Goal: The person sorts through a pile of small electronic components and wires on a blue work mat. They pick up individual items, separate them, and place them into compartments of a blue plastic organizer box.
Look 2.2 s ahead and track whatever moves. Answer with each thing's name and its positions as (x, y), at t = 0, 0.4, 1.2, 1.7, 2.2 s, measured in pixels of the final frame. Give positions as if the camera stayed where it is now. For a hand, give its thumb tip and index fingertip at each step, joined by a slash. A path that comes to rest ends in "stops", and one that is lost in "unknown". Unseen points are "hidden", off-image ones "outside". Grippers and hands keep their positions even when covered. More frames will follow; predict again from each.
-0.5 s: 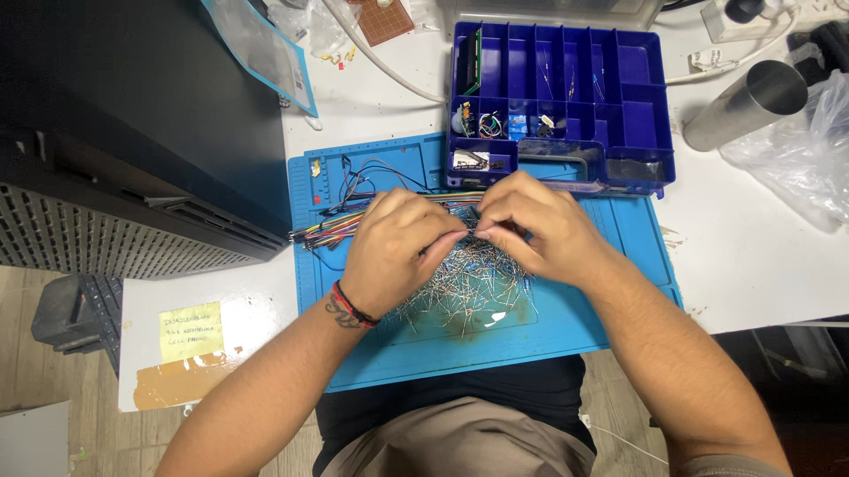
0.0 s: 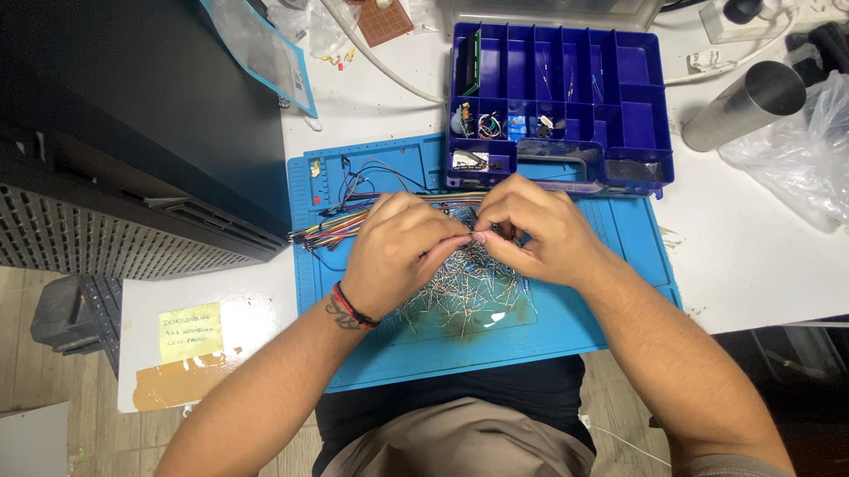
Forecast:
small resistor with thin wire leads: (472, 236) (472, 235) (473, 234) (491, 209) (597, 89)
left hand: (463, 236)/(465, 233) (464, 236)/(468, 234) (464, 236)/(466, 232) (450, 217)/(450, 215) (452, 220)/(452, 217)
right hand: (478, 227)/(481, 230) (475, 227)/(480, 230) (477, 231)/(482, 232) (498, 200)/(496, 202) (615, 98)/(617, 87)

